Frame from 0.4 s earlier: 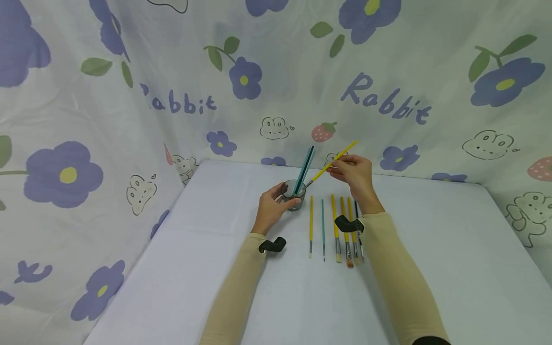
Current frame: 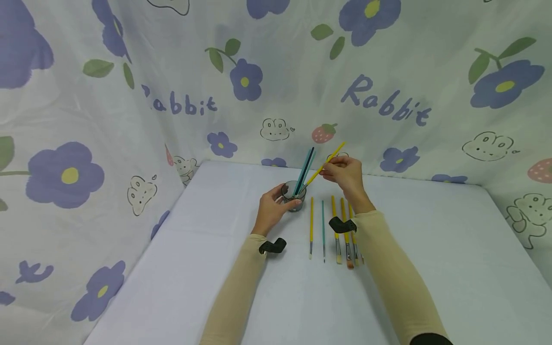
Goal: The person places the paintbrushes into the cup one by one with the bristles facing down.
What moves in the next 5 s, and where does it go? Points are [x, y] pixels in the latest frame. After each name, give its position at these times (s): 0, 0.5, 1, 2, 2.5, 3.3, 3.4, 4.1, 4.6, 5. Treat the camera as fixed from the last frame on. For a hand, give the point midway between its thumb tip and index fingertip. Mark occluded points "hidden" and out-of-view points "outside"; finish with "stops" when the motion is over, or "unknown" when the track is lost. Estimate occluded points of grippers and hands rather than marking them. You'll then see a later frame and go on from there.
slim yellow paintbrush: [320, 170] [316, 173] [308, 174] stops
thin dark blue paintbrush: [359, 226] [359, 226] [359, 226] [359, 226] [359, 226] [360, 227] [361, 228] [365, 226] [356, 218] [356, 204]
right hand: [318, 164] [310, 168] [307, 172] [344, 185] [353, 200] [352, 219] [353, 220] [354, 219] [353, 205] [355, 195]

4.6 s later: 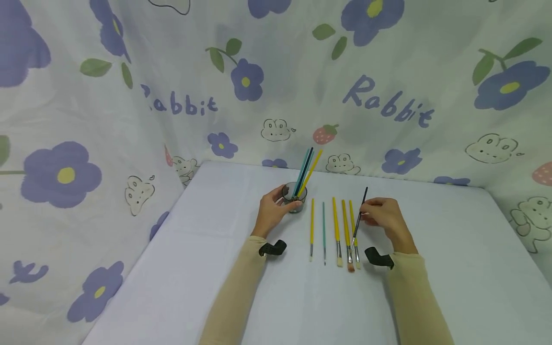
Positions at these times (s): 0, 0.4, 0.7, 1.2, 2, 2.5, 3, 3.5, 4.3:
thin dark blue paintbrush: [358, 220] [358, 206] [352, 195] [342, 177] [329, 169] [320, 172] [314, 175] [310, 182] [310, 180]
right hand: [355, 207] [356, 197] [353, 185] [343, 170] [327, 162] [316, 166] [309, 171] [308, 176] [333, 182]

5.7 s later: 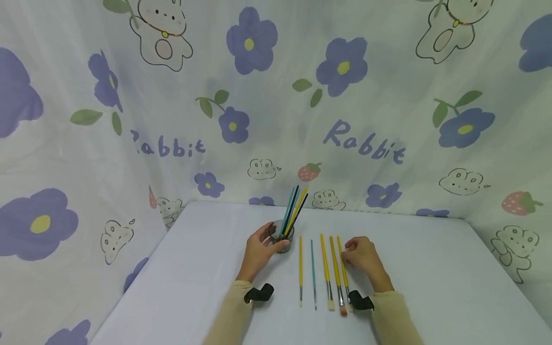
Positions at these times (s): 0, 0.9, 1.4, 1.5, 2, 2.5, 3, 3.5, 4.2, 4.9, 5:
yellow paintbrush with small pale bristles: [344, 271] [351, 276] [351, 272] [349, 270] [340, 256] [336, 231] [327, 213] [312, 206] [304, 210] [301, 213] [300, 213]
right hand: [337, 254] [340, 263] [342, 253] [341, 250] [339, 236] [339, 219] [330, 205] [314, 197] [301, 204] [296, 209] [298, 208]

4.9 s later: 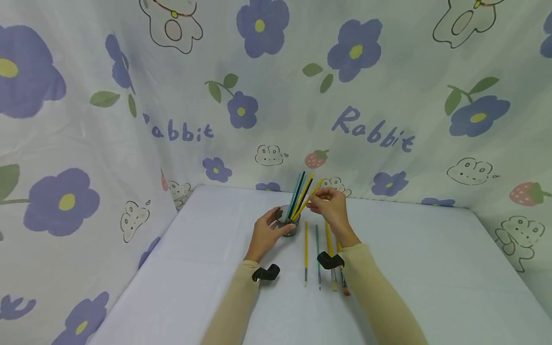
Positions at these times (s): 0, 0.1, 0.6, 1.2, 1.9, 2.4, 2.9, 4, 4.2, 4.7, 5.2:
yellow paintbrush with orange bristles: [342, 260] [342, 260] [342, 260] [342, 260] [342, 260] [341, 256] [344, 260] [341, 238] [340, 234] [336, 223] [337, 210]
right hand: [304, 196] [305, 196] [325, 205] [337, 215] [335, 228] [331, 236] [333, 244] [341, 221] [341, 219] [339, 211] [340, 201]

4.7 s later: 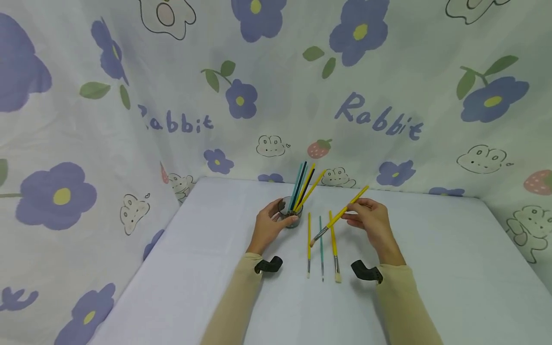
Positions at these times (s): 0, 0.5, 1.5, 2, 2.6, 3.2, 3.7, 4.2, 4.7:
yellow paintbrush with orange bristles: [339, 216] [340, 203] [320, 186] [315, 187] [310, 191] [313, 193] stops
right hand: [343, 204] [343, 194] [321, 179] [312, 183] [308, 187] [315, 186] [315, 192] [329, 201] [334, 213]

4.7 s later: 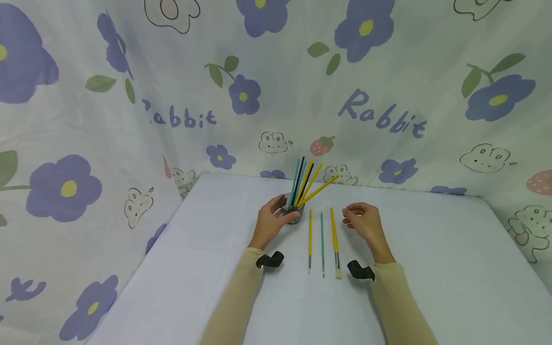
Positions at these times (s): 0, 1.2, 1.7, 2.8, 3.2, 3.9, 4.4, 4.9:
yellow paintbrush with wide pale bristles: [336, 242] [336, 241] [338, 243] [338, 223] [340, 214] [332, 196] [325, 188] [318, 183]
right hand: [336, 211] [327, 229] [328, 233] [337, 212] [339, 207] [333, 188] [326, 181] [317, 177]

